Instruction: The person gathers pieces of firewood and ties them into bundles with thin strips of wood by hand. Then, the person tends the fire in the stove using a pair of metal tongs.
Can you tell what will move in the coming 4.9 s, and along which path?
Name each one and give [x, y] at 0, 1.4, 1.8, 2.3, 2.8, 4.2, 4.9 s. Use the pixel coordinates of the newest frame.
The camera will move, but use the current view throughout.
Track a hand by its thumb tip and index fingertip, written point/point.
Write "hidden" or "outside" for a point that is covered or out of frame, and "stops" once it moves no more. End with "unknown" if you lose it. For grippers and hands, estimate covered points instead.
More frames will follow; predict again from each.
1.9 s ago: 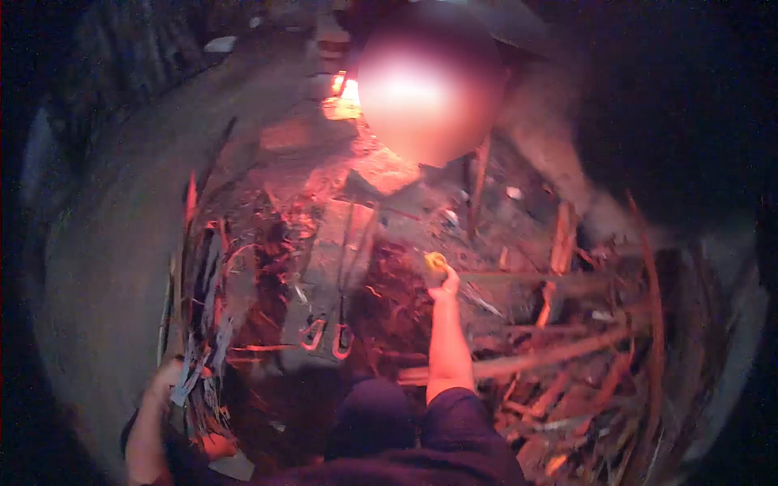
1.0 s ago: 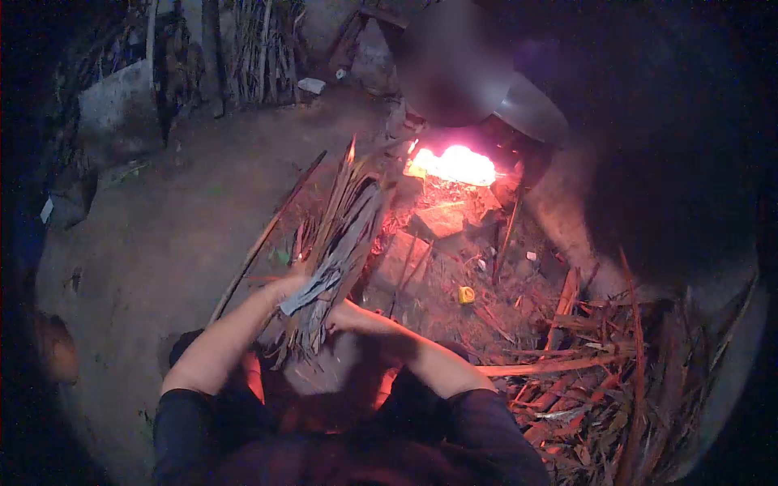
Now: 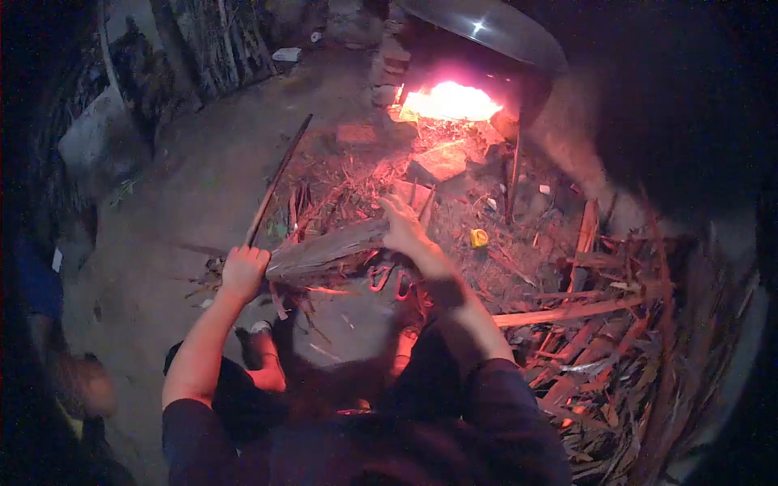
bundle of firewood strips: [316, 253] [310, 231] [324, 231] [332, 231] [347, 236] [321, 218] [339, 223]
left hand: [259, 269]/[261, 262] [307, 283]/[300, 259] [312, 275]/[294, 251] [337, 271]/[325, 241] [349, 276]/[357, 258] [331, 253]/[320, 224] [326, 262]/[306, 221]
right hand: [377, 225]/[378, 200] [412, 179]/[405, 181] [399, 192]/[392, 194] [378, 198]/[368, 200] [394, 183]/[396, 183] [342, 204]/[326, 211] [323, 237]/[318, 231]

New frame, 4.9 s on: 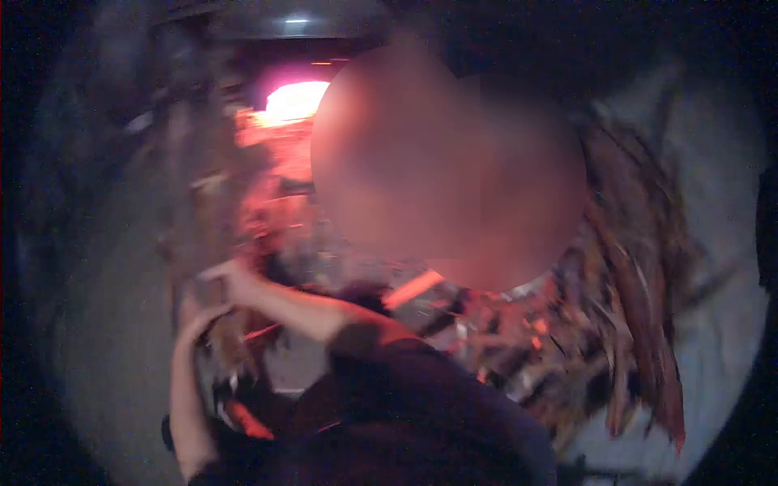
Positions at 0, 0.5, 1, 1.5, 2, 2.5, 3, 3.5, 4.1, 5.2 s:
bundle of firewood strips: [219, 267] [205, 257] [202, 241] [204, 257] [199, 260] [199, 269] [206, 270] stops
long brown bark piece: hidden hidden hidden [665, 280] [691, 310] [712, 333] [695, 307] hidden hidden hidden
left hand: [227, 309]/[196, 279] [215, 309]/[207, 282] [221, 299]/[210, 280] [224, 306]/[211, 290] [221, 302]/[215, 287] [220, 309]/[214, 295] [222, 315]/[216, 299] [225, 320]/[217, 305] [226, 320]/[221, 302] [217, 328]/[213, 314]
right hand: [208, 288]/[202, 284] [203, 273]/[213, 250] [422, 237]/[418, 229] [658, 288]/[682, 280] [693, 309]/[691, 312] [722, 324]/[721, 323] [706, 292]/[714, 295] [510, 335]/[513, 319] [516, 289]/[522, 277] [478, 288]/[496, 278]

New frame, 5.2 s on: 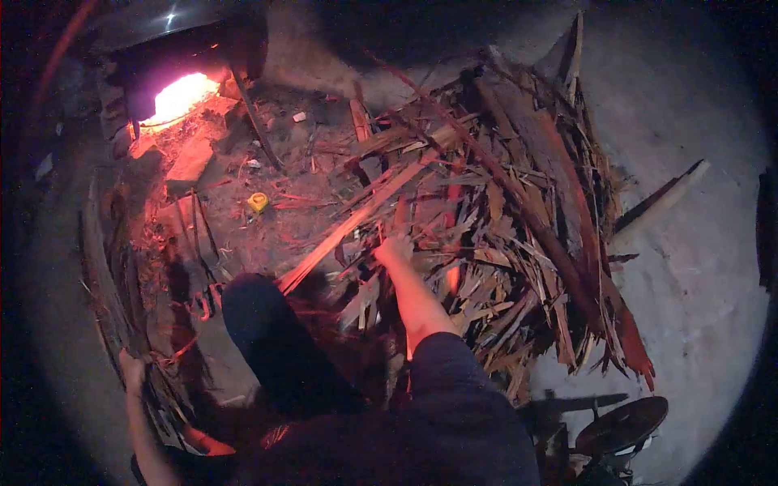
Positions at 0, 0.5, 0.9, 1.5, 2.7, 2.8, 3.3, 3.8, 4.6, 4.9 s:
bundle of firewood strips: [115, 298] [119, 293] [120, 285] [122, 288] [119, 285] [119, 282] [91, 285] [95, 294] [116, 299] [135, 285]
handful of broad bark strips: hidden hidden hidden [426, 263] [454, 279] [420, 295] [198, 140] [87, 250] [112, 265] [145, 233]
left hand: [141, 354]/[134, 341] [147, 354]/[138, 333] [148, 344]/[142, 326] [146, 349]/[139, 332] [142, 339]/[137, 325] [140, 337]/[135, 323] [126, 338]/[118, 313] [129, 350]/[119, 320] [149, 355]/[141, 335] [163, 373]/[149, 331]
right hand: [377, 248]/[394, 234] [377, 263]/[396, 234] [366, 268]/[379, 244] [395, 269]/[403, 245] [435, 280]/[439, 266] [391, 297]/[386, 271] [192, 98]/[186, 110] [90, 236]/[81, 249] [110, 253]/[99, 262] [135, 206]/[123, 211]

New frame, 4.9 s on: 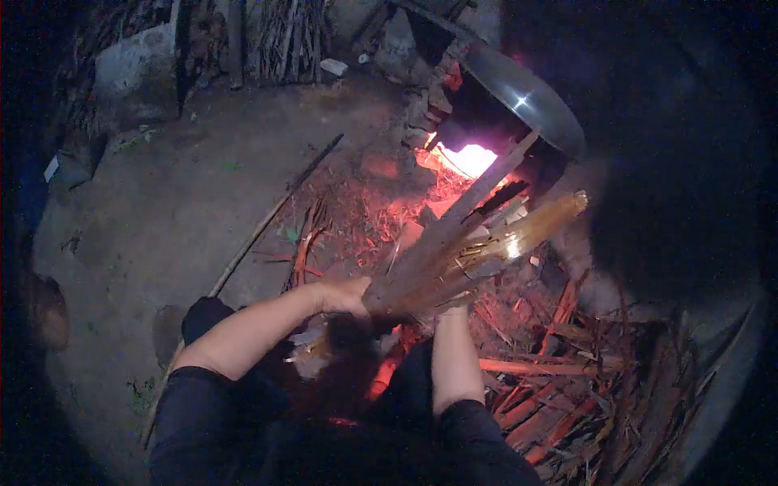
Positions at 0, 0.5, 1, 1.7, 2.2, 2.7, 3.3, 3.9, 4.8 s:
bundle of firewood strips: [419, 270] [384, 247] [404, 264] [360, 217] [366, 239] [360, 278] [323, 192] [333, 209] [349, 227]
handful of broad bark strips: [468, 261] [415, 214] [434, 252] [389, 166] hidden hidden [337, 145] [347, 157] hidden
thin wood tying strip: hidden [417, 264] [508, 245] [380, 253] [358, 264] [382, 257] [324, 195] [346, 219] [349, 232]
left hand: [365, 325]/[380, 293] [344, 299]/[354, 268] [358, 324]/[369, 292] [325, 290]/[355, 264] [335, 262]/[335, 234] [348, 276]/[363, 261] [325, 234]/[326, 204] [329, 249]/[337, 226] [353, 248]/[350, 228]
right hand: [473, 238]/[462, 228] [453, 214]/[450, 219] [487, 223]/[474, 213] [382, 254]/[378, 250] [364, 285]/[370, 271] [380, 257]/[380, 256] [356, 262]/[356, 250] [378, 224]/[371, 220] [361, 239]/[360, 227]

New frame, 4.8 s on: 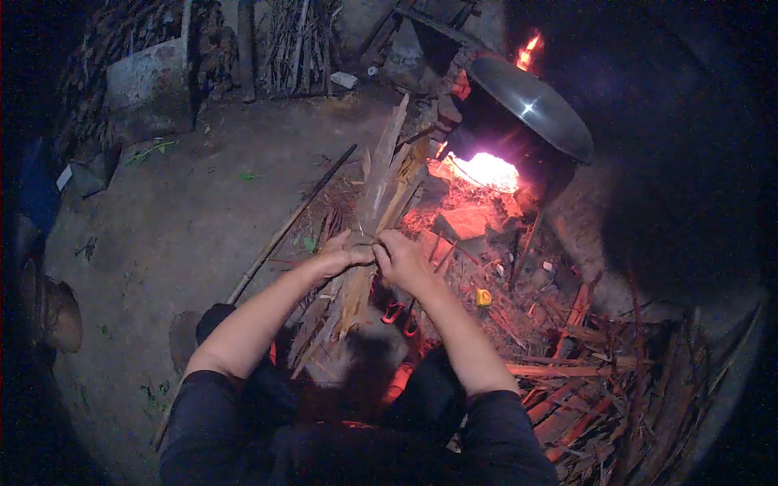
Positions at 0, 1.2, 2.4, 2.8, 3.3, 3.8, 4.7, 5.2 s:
left hand: [373, 257]/[368, 239] [368, 246]/[355, 213] [369, 238]/[370, 227] [370, 244]/[383, 240] [373, 253]/[370, 236] [370, 254]/[365, 231] [378, 267]/[376, 241] [378, 263]/[371, 237]
right hand: [379, 248]/[378, 237] [372, 239]/[378, 230] [384, 241]/[384, 232] [387, 252]/[383, 240] [399, 238]/[394, 233] [380, 246]/[379, 232] [383, 261]/[385, 249] [382, 259]/[388, 249]

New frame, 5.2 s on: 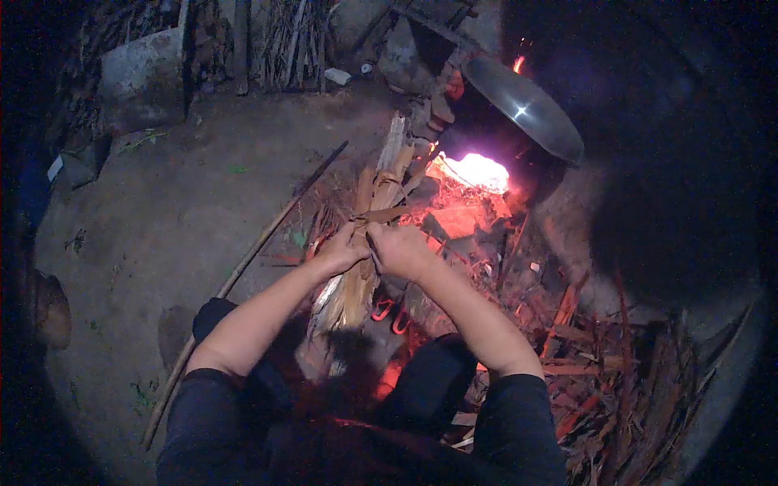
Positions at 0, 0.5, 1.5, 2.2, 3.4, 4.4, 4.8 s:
bundle of firewood strips: [367, 227] [362, 225] [365, 224] [361, 211] [354, 204] [368, 210] [364, 218]
thin wood tying strip: [362, 234] [360, 233] [364, 229] [359, 230] [353, 217] [370, 224] [368, 226]
left hand: [371, 251]/[364, 226] [365, 245]/[361, 225] [366, 242]/[366, 225] [359, 233]/[356, 212] [354, 225]/[345, 202] [365, 243]/[350, 200] [356, 246]/[358, 214]
right hand: [375, 247]/[381, 237] [373, 236]/[377, 226] [377, 233]/[381, 226] [374, 242]/[369, 229] [369, 224]/[370, 215] [396, 227]/[395, 216] [386, 239]/[385, 225]

